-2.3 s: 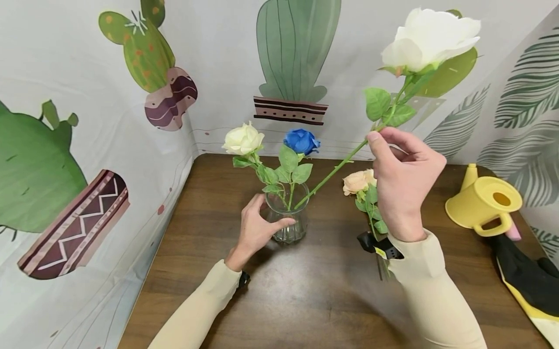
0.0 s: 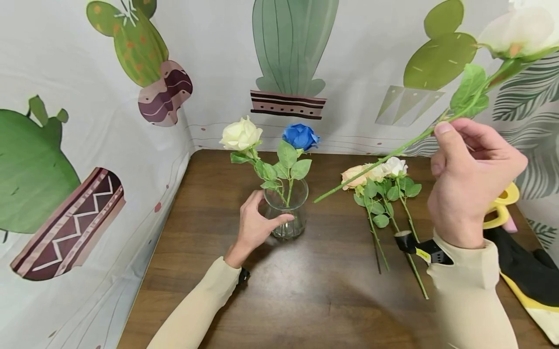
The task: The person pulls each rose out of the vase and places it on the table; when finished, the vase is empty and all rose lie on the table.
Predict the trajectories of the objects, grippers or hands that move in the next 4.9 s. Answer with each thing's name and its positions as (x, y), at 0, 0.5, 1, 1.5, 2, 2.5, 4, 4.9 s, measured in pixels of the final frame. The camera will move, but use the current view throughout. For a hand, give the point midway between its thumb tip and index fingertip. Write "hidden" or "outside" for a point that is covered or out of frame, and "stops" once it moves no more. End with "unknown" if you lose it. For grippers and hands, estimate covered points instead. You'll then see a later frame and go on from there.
white rose: (463, 109) (451, 135) (427, 166) (414, 190) (410, 200) stops
right hand: (443, 123) (442, 145) (427, 168) (416, 186) (415, 197) (411, 199) (272, 171) (268, 170)

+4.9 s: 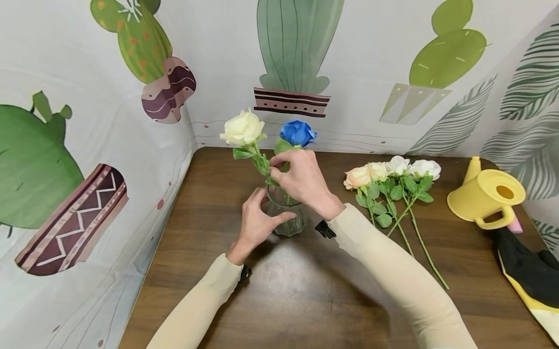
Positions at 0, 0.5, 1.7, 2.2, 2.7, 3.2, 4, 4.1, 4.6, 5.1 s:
pale yellow rose: (260, 161) (277, 143) (307, 141) (347, 131) (378, 131) (415, 130) (379, 161) (374, 165) (366, 172) (374, 179)
right hand: (271, 168) (285, 154) (311, 151) (344, 140) (374, 145) (407, 141) (384, 166) (377, 168) (369, 176) (378, 181)

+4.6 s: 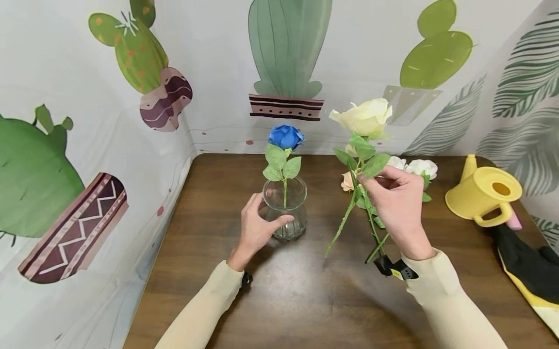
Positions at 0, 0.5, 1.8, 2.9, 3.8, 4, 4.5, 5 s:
pale yellow rose: (359, 173) (457, 168) (355, 202) (346, 204) (340, 210) stops
right hand: (362, 176) (371, 181) (359, 203) (356, 205) (341, 202) (338, 196) (309, 185) (285, 186)

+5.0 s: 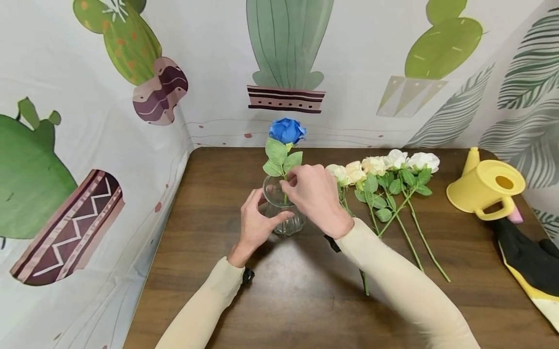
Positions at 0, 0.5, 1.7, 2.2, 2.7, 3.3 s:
blue rose: (286, 161) (277, 161) (308, 113) (350, 82) (359, 128) (332, 187)
right hand: (286, 183) (291, 179) (316, 128) (360, 107) (373, 142) (340, 189)

